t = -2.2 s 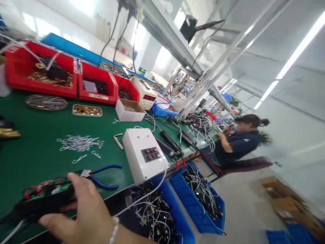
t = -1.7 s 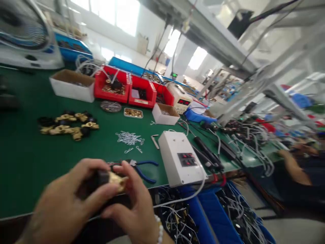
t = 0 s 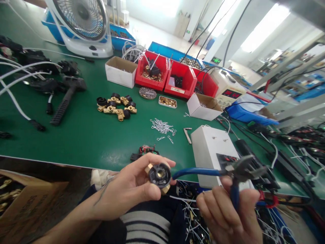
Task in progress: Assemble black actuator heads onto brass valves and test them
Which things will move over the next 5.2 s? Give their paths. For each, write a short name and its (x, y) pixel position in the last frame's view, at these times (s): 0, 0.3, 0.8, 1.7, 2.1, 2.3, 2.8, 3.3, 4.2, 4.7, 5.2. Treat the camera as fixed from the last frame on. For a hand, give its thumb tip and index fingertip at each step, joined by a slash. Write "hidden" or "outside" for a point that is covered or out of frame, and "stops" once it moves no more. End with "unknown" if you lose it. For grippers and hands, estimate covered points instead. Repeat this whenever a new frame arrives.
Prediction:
brass valve with black collar: (159, 176) (158, 172) (156, 174) (156, 175) (155, 171) (153, 177) (149, 178) (147, 179) (149, 181) (149, 181) (154, 171)
blue-handled cutting pliers: (229, 175) (247, 196) (192, 192) (188, 188) (186, 188) (185, 191) (181, 191) (182, 191) (182, 190) (179, 186) (177, 159)
left hand: (166, 191)/(172, 169) (170, 188)/(168, 161) (167, 188)/(169, 159) (173, 189)/(167, 170) (169, 186)/(167, 160) (172, 189)/(167, 170) (170, 185)/(161, 173) (171, 185)/(160, 173) (174, 191)/(160, 174) (169, 180)/(159, 178) (168, 184)/(166, 163)
right hand: (245, 185)/(221, 187) (271, 211)/(262, 205) (183, 179)/(172, 188) (181, 175)/(171, 193) (178, 175)/(167, 192) (175, 179)/(166, 197) (174, 182)/(162, 200) (173, 181)/(163, 209) (174, 179)/(170, 205) (174, 176)/(164, 200) (172, 164)/(171, 158)

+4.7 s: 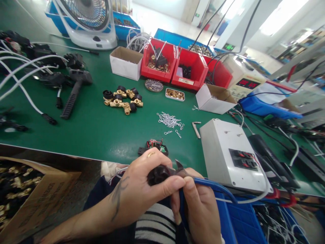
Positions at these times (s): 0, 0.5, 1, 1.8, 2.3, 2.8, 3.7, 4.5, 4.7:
brass valve with black collar: (158, 176) (164, 165) (173, 169) (179, 172) (169, 183) (179, 172) (196, 200) (163, 161) (163, 163)
black actuator head with cable: (154, 147) (154, 147) (154, 147) (156, 140) (169, 151) (178, 146) (195, 167) (159, 145) (160, 147)
blue-handled cutting pliers: (190, 182) (186, 154) (182, 155) stops
left hand: (180, 175)/(169, 173) (179, 179)/(176, 157) (188, 181)/(185, 154) (155, 132)/(160, 132) (160, 154)/(175, 125) (182, 182)/(174, 131) (187, 201)/(192, 153) (164, 164)/(158, 139) (164, 165)/(159, 141)
right hand: (186, 171)/(175, 195) (180, 158)/(179, 153) (168, 184)/(170, 161) (184, 178)/(177, 158) (178, 182)/(165, 164) (190, 169)/(179, 158) (237, 165)/(195, 150) (220, 125)/(221, 127) (200, 126)/(200, 124)

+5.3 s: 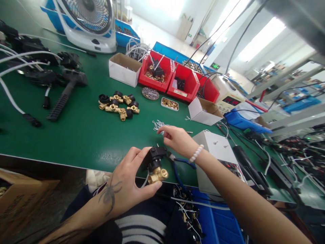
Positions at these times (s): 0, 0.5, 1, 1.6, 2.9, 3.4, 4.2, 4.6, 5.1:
brass valve with black collar: (158, 174) (161, 174) (165, 180) (167, 186) (156, 170) (158, 171) stops
black actuator head with cable: (155, 155) (158, 156) (161, 160) (161, 163) (153, 153) (155, 154) stops
blue-handled cutting pliers: (178, 164) (178, 164) (178, 164) (178, 164) (195, 158) (202, 154) (231, 151) (179, 167) (246, 148)
metal R-clip pin: (162, 134) (170, 147) (170, 161) (164, 169) (154, 156) (155, 157) (155, 158) stops
left hand: (157, 176)/(155, 150) (162, 175)/(158, 149) (163, 184)/(161, 151) (164, 189)/(162, 154) (157, 174)/(156, 148) (158, 176)/(157, 147) stops
right hand: (166, 138)/(158, 134) (173, 145)/(173, 144) (176, 153)/(175, 153) (172, 162)/(169, 166) (189, 168)/(184, 169) (184, 157)/(186, 143) (201, 157)/(202, 150) (185, 167)/(180, 163) (209, 152)/(210, 143)

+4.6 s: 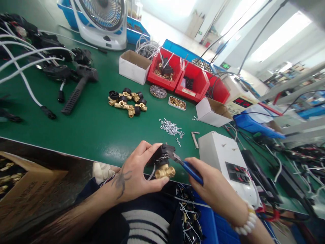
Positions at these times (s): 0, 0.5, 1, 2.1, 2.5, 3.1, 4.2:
blue-handled cutting pliers: (186, 167) (262, 152) (264, 167) (193, 163) (187, 168) (264, 162) (187, 170)
right hand: (193, 167)/(188, 163) (219, 154)/(221, 145) (215, 159)/(214, 150) (204, 159)/(200, 157) (197, 169)/(192, 168) (217, 158)/(217, 156) (201, 168)/(195, 167)

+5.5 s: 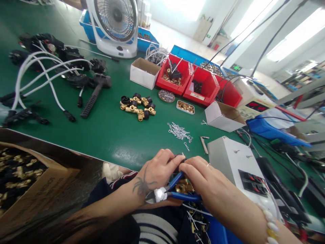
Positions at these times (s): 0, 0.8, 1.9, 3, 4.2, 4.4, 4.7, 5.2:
brass valve with black collar: (185, 186) (181, 178) (181, 183) stops
blue-handled cutting pliers: (172, 192) (244, 179) (198, 183) (200, 180) (215, 194) (193, 198) (192, 200) (211, 183)
left hand: (181, 187)/(185, 157) (178, 183)/(174, 170) (178, 186)/(174, 172) stops
right hand: (193, 172)/(178, 172) (227, 172)/(221, 168) (216, 181)/(207, 182) (219, 182)/(210, 181) (193, 189)/(187, 168) (190, 187)/(179, 168) (188, 186)/(178, 172) (217, 180)/(210, 178)

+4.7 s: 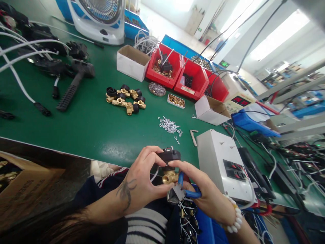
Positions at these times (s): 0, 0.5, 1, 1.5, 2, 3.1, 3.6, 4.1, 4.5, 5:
blue-handled cutting pliers: (182, 190) (199, 173) (258, 182) (187, 172) (242, 180) (258, 177) (182, 176) (179, 192) (203, 190) (231, 183)
right hand: (178, 178)/(168, 165) (205, 171)/(199, 168) (217, 168)/(214, 164) (203, 173)/(193, 170) (217, 168)/(213, 163) (218, 166)/(215, 163) (193, 174)/(187, 175) (175, 178)/(166, 164) (194, 173)/(189, 166) (214, 175)/(207, 171)

